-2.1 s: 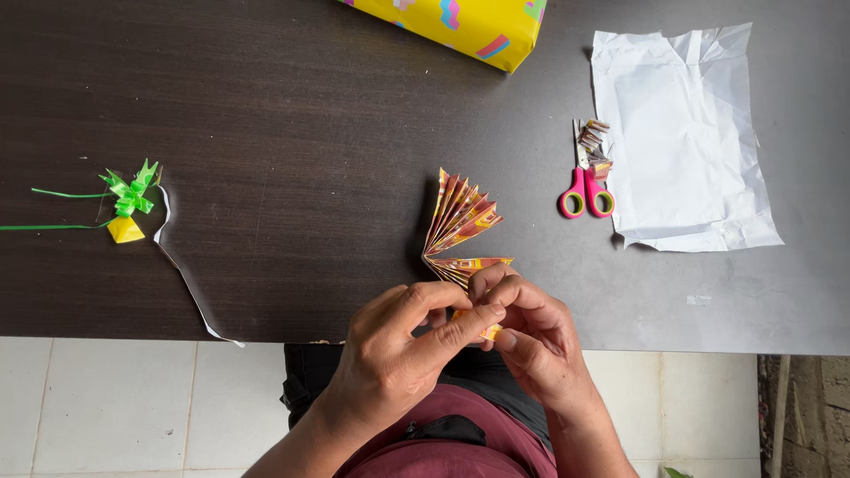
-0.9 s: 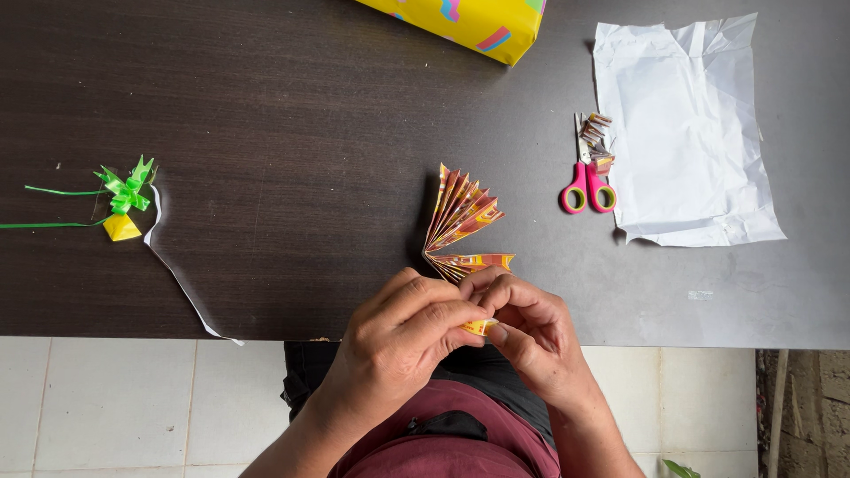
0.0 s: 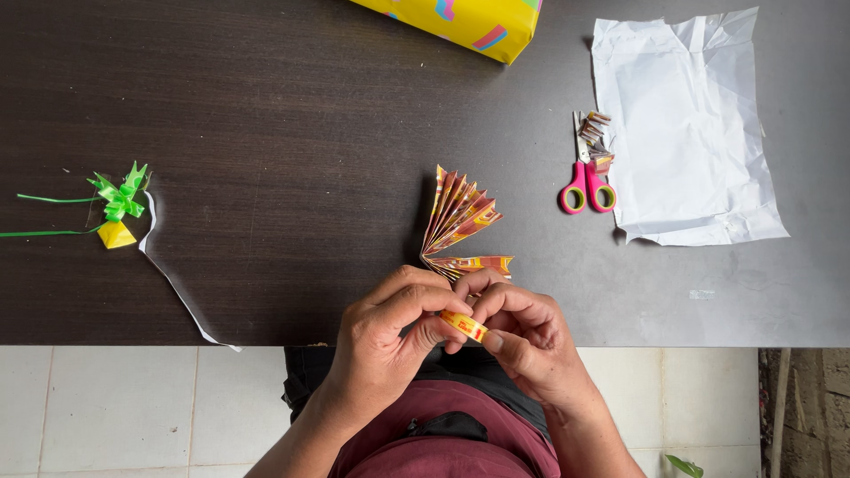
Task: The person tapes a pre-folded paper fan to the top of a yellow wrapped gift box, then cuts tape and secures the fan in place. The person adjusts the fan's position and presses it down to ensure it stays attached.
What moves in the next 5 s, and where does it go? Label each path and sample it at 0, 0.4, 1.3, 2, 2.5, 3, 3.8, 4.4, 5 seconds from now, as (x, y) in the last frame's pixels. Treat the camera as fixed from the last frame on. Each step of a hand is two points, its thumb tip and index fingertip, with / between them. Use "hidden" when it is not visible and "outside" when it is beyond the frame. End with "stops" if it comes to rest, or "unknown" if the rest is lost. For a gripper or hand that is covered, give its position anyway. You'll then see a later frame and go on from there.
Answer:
left hand: (464, 322)/(466, 307) (470, 319)/(467, 305) (477, 327)/(469, 306) (478, 328)/(470, 308) (476, 328)/(468, 309) (472, 322)/(468, 305) (481, 329)/(477, 311) (471, 325)/(461, 303) (479, 334)/(471, 304)
right hand: (485, 336)/(472, 331) (488, 337)/(477, 327) (493, 339)/(478, 327) (500, 335)/(478, 324) (495, 340)/(477, 327) (489, 333)/(473, 321) (490, 326)/(476, 322) (487, 323)/(484, 301) (485, 326)/(486, 315)

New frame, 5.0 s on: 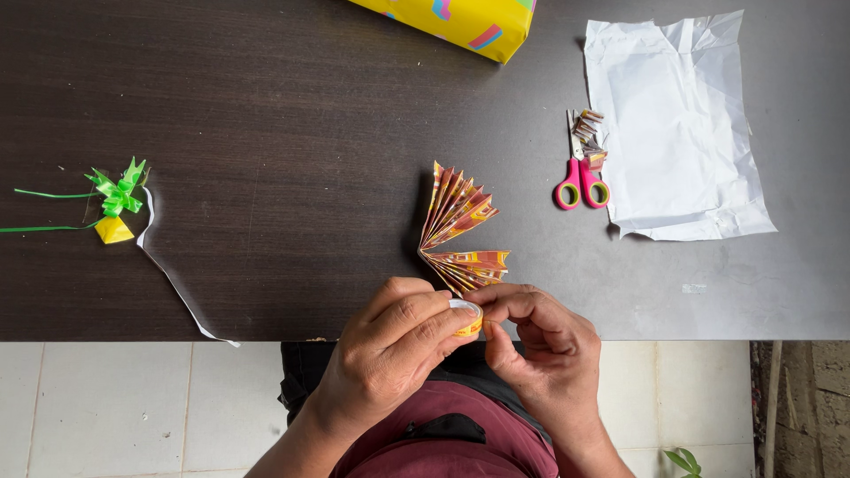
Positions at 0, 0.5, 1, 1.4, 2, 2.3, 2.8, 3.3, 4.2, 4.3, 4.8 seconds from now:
small yellow tape roll: (465, 317) (462, 319) (460, 318) (462, 322) (454, 319) (454, 320) (453, 319) (449, 301) (453, 267) (448, 280) (463, 315)
left hand: (480, 337)/(472, 307) (473, 337)/(466, 312) (476, 340)/(471, 308) (476, 344)/(469, 315) (464, 339)/(453, 315) (463, 337)/(453, 317) (465, 342)/(456, 321) (441, 314)/(436, 287) (463, 334)/(462, 284) (455, 320)/(450, 287) (445, 305)/(447, 305)
right hand: (486, 329)/(486, 318) (492, 323)/(491, 320) (484, 329)/(481, 316) (486, 323)/(486, 320) (508, 322)/(501, 332) (481, 333)/(482, 314) (482, 325)/(479, 318) (507, 293)/(488, 295) (465, 314)/(463, 293) (456, 324)/(450, 301) (447, 329)/(464, 294)

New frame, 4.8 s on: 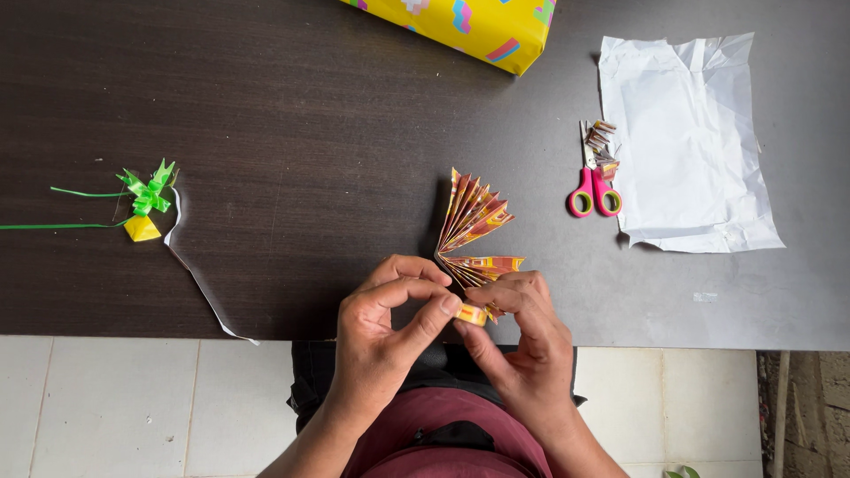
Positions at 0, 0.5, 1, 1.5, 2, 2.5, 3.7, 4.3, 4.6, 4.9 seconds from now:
small yellow tape roll: (470, 313) (478, 301) (463, 297) (454, 293) (437, 297) (447, 307) (460, 306) (460, 280) (477, 227) (474, 206)
pink-handled scissors: (591, 178) (591, 178) (591, 178) (591, 178) (591, 178) (596, 200) (650, 244) (569, 274) (587, 228) (588, 186)
left hand: (454, 302)/(455, 303) (425, 285)/(433, 290) (457, 317)/(431, 260) (458, 321)/(427, 258) (447, 311)/(432, 264) (455, 310)/(449, 267) (470, 299)/(466, 253) (479, 271)/(479, 216) (493, 208)/(503, 159) (487, 192)/(495, 141)
right hand: (455, 328)/(472, 293) (476, 311)/(504, 294) (461, 316)/(496, 303) (461, 322)/(478, 299) (599, 208)/(615, 191) (579, 225)/(602, 197) (627, 267)/(581, 235) (569, 330)/(534, 257) (602, 284)/(552, 225) (587, 244)/(541, 205)

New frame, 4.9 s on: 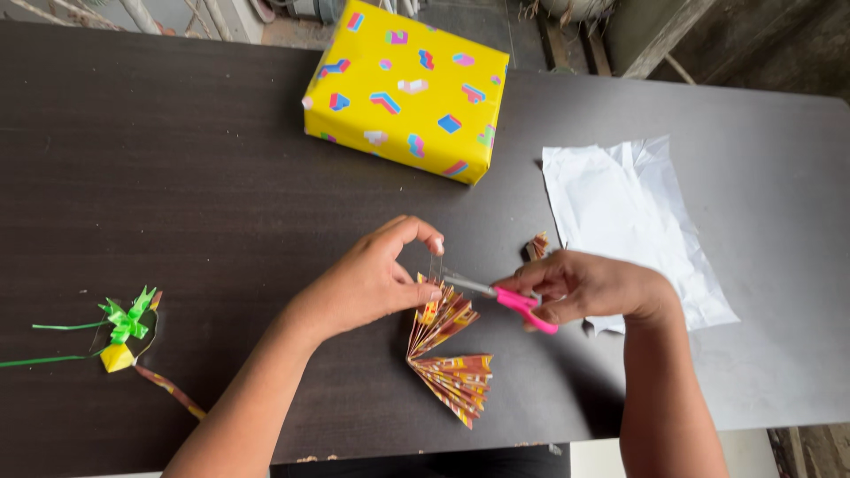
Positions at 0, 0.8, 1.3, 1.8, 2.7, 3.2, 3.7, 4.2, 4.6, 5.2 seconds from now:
small yellow tape roll: (429, 307) (436, 331) (439, 317) (433, 320) (437, 263) (439, 268) (435, 279) (431, 284) (425, 286) (430, 267)
pink-handled scissors: (502, 296) (499, 299) (494, 298) (492, 298) (496, 257) (488, 256) (487, 255) (485, 258) (487, 259) (497, 272)
piece of clear tape: hidden hidden hidden (462, 275) (414, 185) (423, 176) (419, 190) (421, 190) (417, 193) (414, 182)
left hand: (438, 294)/(439, 249) (448, 317)/(455, 280) (453, 315)/(458, 282) (451, 301)/(460, 269) (440, 278)/(412, 185) (439, 280)/(413, 178) (437, 268)/(415, 188) (437, 269)/(416, 189) (435, 259)/(410, 193) (434, 278)/(409, 183)
right hand: (536, 326)/(493, 294) (535, 335)/(495, 310) (536, 333)/(490, 303) (534, 332)/(485, 299) (501, 318)/(475, 261) (493, 315)/(462, 270) (504, 304)/(464, 260) (498, 309)/(461, 269) (500, 307)/(462, 267) (528, 311)/(495, 268)

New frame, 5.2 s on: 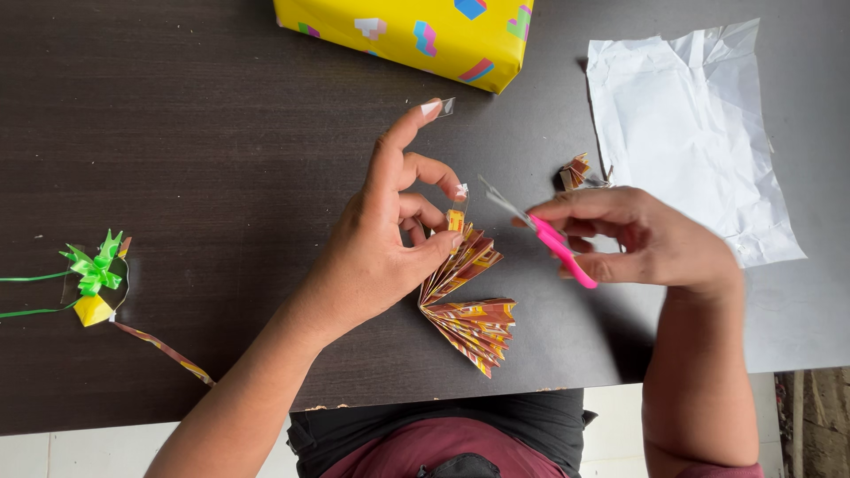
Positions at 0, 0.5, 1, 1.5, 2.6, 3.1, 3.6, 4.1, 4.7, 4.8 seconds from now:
small yellow tape roll: (456, 226) (464, 245) (468, 256) (459, 229) hidden hidden (390, 184) stops
pink-handled scissors: (537, 227) (533, 255) (529, 258) (540, 215) (523, 184) (508, 182) stops
pleated red and yellow paper fan: (465, 300) (465, 300) (465, 300) (465, 300) (465, 300) (465, 300) (465, 300) (465, 300) (465, 300) (488, 318)
piece of clear tape: (438, 108) (481, 136) (492, 146) (466, 117) (453, 91) (467, 101) (479, 111) (471, 109) (515, 201) (512, 223)
piece of clear tape: hidden hidden (486, 228) (479, 175) hidden (488, 177) (493, 188) (497, 199) hidden hidden
left hand: (458, 236)/(432, 109) (464, 262)/(471, 136) (477, 270)/(482, 145) (463, 239)/(454, 118) (408, 187)/(442, 95) (462, 206)/(462, 102) (461, 211)/(469, 110) (466, 205)/(465, 108) (474, 291)/(509, 203) (470, 292)/(506, 216)
right hand: (569, 275)/(531, 219) (578, 299)/(527, 240) (568, 298)/(519, 249) (571, 258)/(545, 211) (562, 204)/(534, 166) (535, 179)/(532, 168) (495, 199)/(496, 187) (495, 212)/(504, 200) (543, 293)/(550, 264) (533, 309)/(543, 269)

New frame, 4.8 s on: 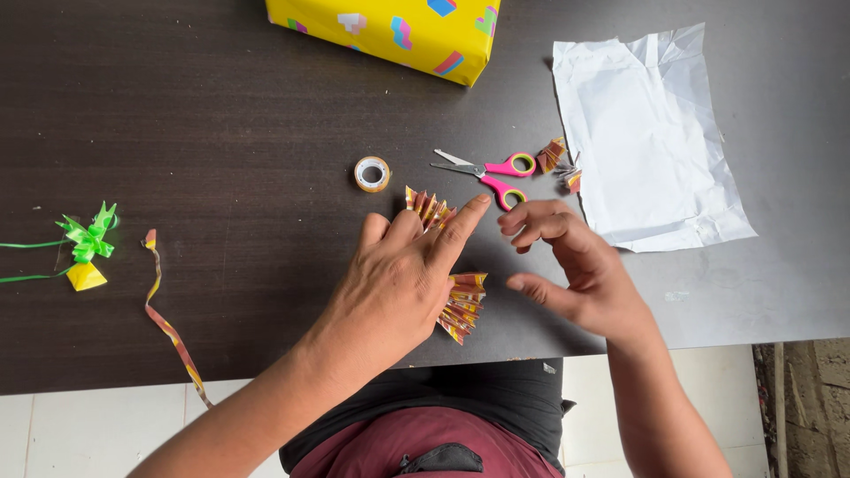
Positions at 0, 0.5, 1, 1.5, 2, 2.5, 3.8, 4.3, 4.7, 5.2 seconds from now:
pleated red and yellow paper fan: (457, 281) (459, 281) (451, 279) (446, 279) (443, 273) (441, 280) (446, 283) (449, 278) (447, 256) (450, 258)
piece of clear tape: (485, 200) (470, 200) (485, 211) (464, 194) (473, 205) (482, 212) (483, 219) (465, 213) (370, 176) (355, 183)
left hand: (447, 271)/(478, 192) (446, 276)/(467, 186) (449, 257)/(485, 199) (455, 268)/(461, 196) (451, 266)/(467, 202) (462, 273)/(477, 208) (463, 281)/(480, 214) (455, 275)/(461, 208) (401, 259)/(371, 178) (409, 261)/(363, 182)
right hand: (508, 286)/(516, 245) (469, 272)/(478, 216) (474, 263)/(493, 214) (475, 267)/(509, 209) (487, 284)/(488, 280) (471, 277)/(473, 265) (465, 284)/(467, 271) (468, 278)/(472, 265) (488, 256)/(488, 247) (493, 259)/(493, 241)

